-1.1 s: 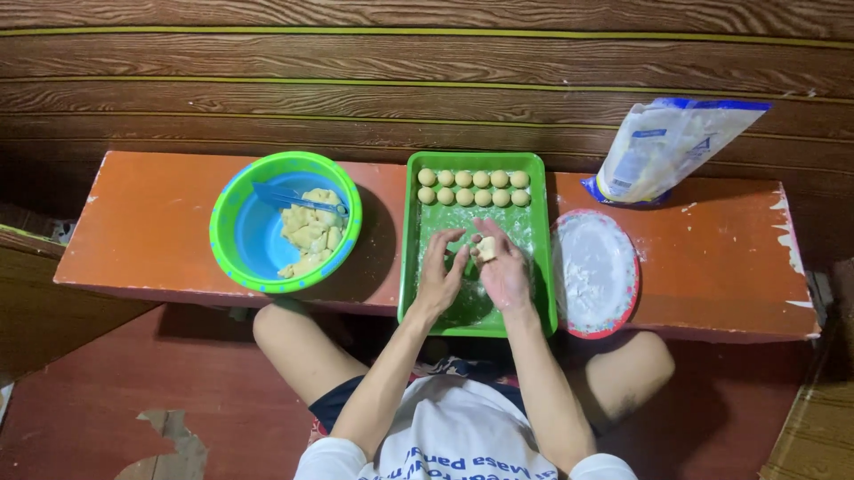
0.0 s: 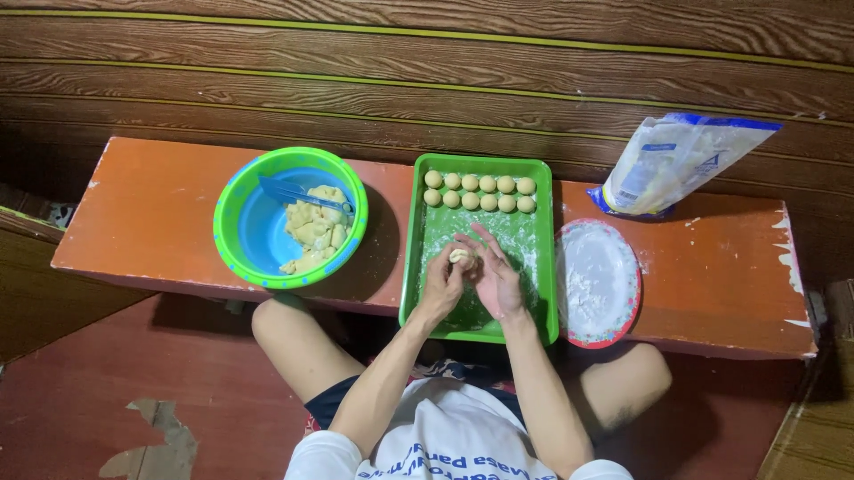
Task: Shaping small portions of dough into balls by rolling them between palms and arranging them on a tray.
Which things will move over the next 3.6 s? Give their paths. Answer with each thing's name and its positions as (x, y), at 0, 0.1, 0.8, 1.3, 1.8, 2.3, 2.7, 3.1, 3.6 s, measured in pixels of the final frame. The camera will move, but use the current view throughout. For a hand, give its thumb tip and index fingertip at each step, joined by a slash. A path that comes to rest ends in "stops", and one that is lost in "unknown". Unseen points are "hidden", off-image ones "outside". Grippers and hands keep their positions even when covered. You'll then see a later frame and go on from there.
small pale dough piece: (459, 256) (457, 256) (491, 259) (495, 252) (484, 255) (487, 259) (480, 260) (472, 258) (441, 243)
left hand: (466, 256)/(475, 261) (467, 256)/(473, 268) (456, 248)/(460, 244) (460, 249)/(465, 249) (463, 252)/(466, 252) (464, 252)/(468, 254) (481, 266)/(483, 244) (480, 267)/(480, 242) (456, 245)/(446, 227)
right hand: (489, 247)/(474, 223) (476, 254)/(469, 224) (486, 256)/(478, 257) (496, 250)/(487, 245) (491, 243)/(479, 243) (501, 242)/(492, 249) (486, 252)/(484, 235) (480, 248)/(473, 236) (489, 245)/(460, 238)

